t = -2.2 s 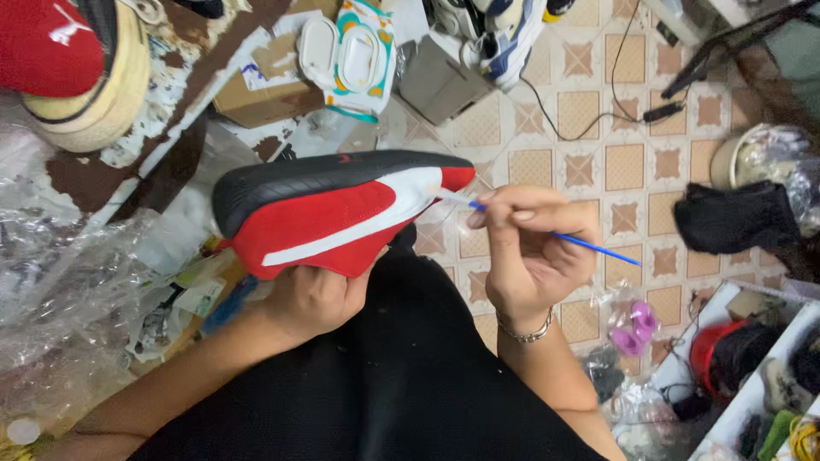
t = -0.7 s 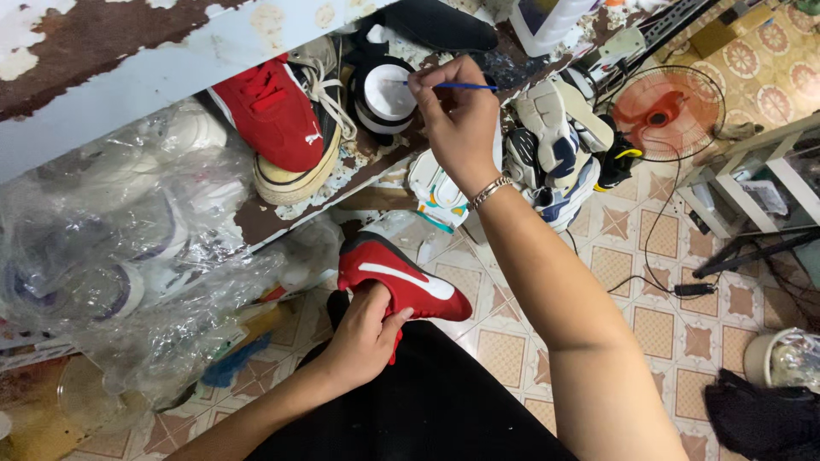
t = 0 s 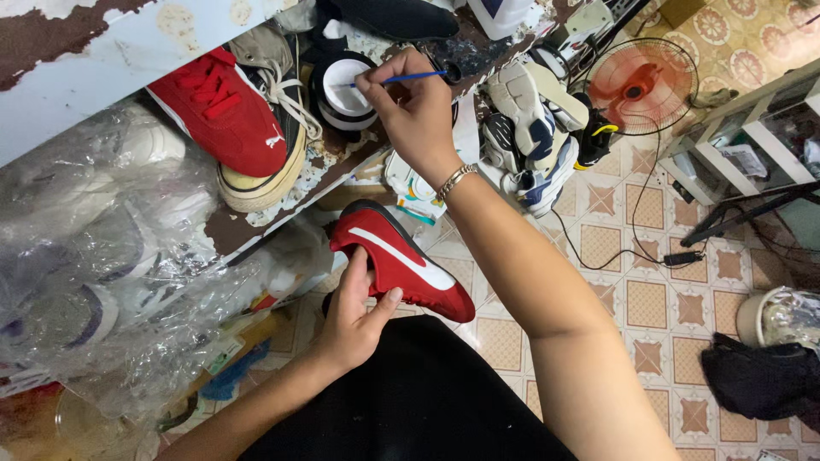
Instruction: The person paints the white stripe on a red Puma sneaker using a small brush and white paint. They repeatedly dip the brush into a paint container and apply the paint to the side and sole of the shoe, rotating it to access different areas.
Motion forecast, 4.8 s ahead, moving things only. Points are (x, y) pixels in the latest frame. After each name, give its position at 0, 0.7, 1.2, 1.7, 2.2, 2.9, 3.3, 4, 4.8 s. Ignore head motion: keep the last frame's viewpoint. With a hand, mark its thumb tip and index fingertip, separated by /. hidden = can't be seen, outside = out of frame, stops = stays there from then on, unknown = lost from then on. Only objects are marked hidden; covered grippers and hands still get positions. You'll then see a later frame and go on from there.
red Puma sneaker with white stripe: (400, 264) (393, 259) (408, 256) (420, 267) (411, 268) (405, 265) (403, 263) stops
small blue-handled paintbrush: (393, 79) (508, 134) (550, 315) (560, 337) (564, 333) (560, 333) (556, 334) (546, 345) (543, 341)
left hand: (398, 291)/(380, 239) (374, 277)/(376, 227) (436, 309)/(429, 276) (449, 328)/(436, 284) (441, 328)/(424, 288) (438, 327)/(419, 285) (437, 326)/(418, 283) (435, 323)/(416, 285) (434, 319)/(412, 280)
right hand: (362, 82)/(380, 82) (481, 126)/(503, 126) (537, 299)/(564, 313) (539, 310)/(567, 332) (545, 310)/(571, 330) (537, 308)/(565, 330) (528, 312)/(561, 335) (524, 319)/(559, 338) (519, 317)/(552, 335)

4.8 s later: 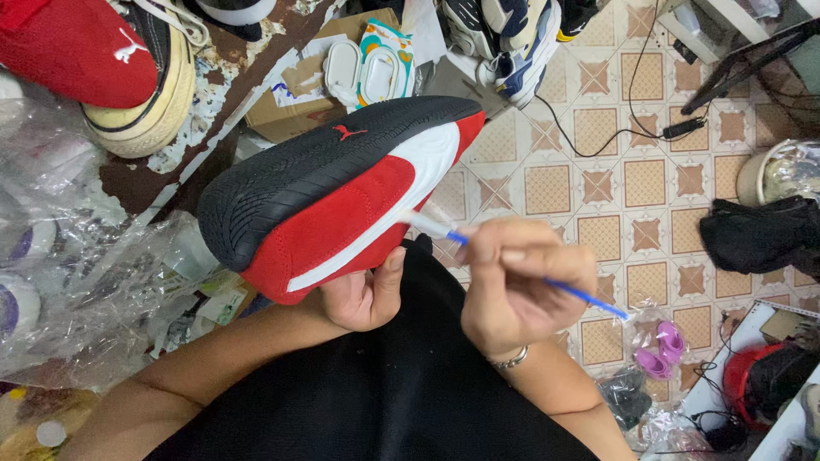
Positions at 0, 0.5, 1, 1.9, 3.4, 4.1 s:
red Puma sneaker with white stripe: (338, 199) (334, 200) (312, 201) (346, 197) (367, 174) (371, 173)
small blue-handled paintbrush: (512, 265) (540, 235) (518, 211) outside (476, 299) (470, 310)
left hand: (397, 254)/(352, 215) (393, 256)/(345, 219) (375, 252)/(363, 226) (326, 215)/(325, 180) (419, 233)/(408, 206) (419, 237)/(405, 214)
right hand: (483, 240)/(523, 256) (515, 211)/(553, 228) (484, 189)/(517, 207) outside (444, 287)/(491, 291) (441, 289)/(491, 298)

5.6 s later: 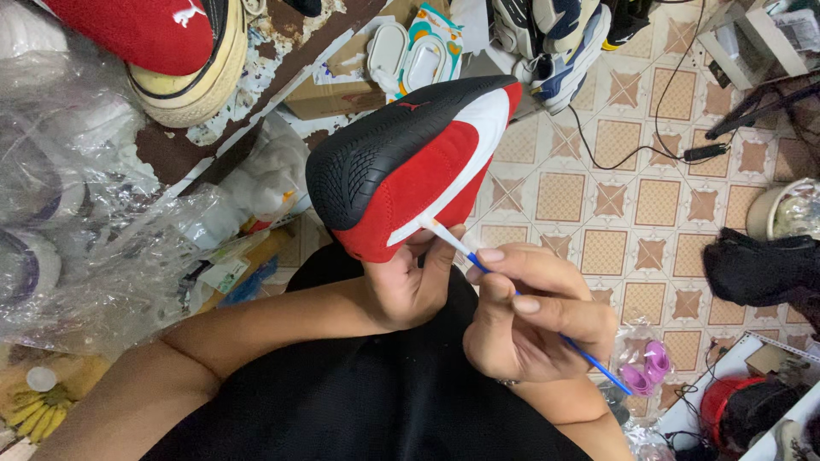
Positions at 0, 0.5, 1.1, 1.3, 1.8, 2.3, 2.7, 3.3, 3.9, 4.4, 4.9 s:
red Puma sneaker with white stripe: (410, 164) (409, 163) (402, 163) (403, 164) (403, 166) (397, 168) (397, 159) (387, 175) (366, 174) (411, 168) (441, 176)
small blue-handled paintbrush: (525, 305) (518, 313) (543, 290) (543, 290) (550, 280) (532, 283) (593, 57) outside outside (544, 283) (564, 295)
left hand: (454, 237)/(449, 211) (451, 238)/(449, 215) (443, 238)/(447, 206) (445, 238)/(448, 207) (445, 238)/(455, 205) (439, 234)/(436, 191) (395, 208)/(390, 198) (371, 212)/(391, 221) (395, 214)/(399, 250) (452, 242)/(465, 227) (477, 252)/(491, 230)
right hand: (484, 280)/(535, 297) (486, 286)/(538, 305) (503, 260)/(547, 276) (501, 258)/(551, 277) (513, 249)/(556, 268) (501, 255)/(546, 277) (533, 36)/(573, 50) outside outside (519, 256)/(558, 272) (533, 264)/(576, 285)

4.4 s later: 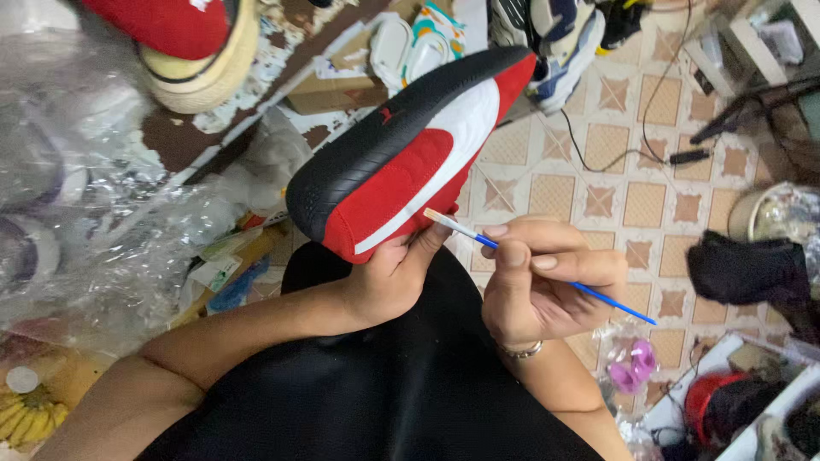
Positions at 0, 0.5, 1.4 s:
red Puma sneaker with white stripe: (404, 156) (434, 163) (440, 171)
small blue-handled paintbrush: (539, 268) (559, 280) (569, 267)
left hand: (446, 230)/(459, 216) (472, 240)/(486, 217) (471, 246)/(484, 233)
right hand: (514, 241)/(553, 256) (528, 249)/(571, 269) (539, 240)/(577, 262)

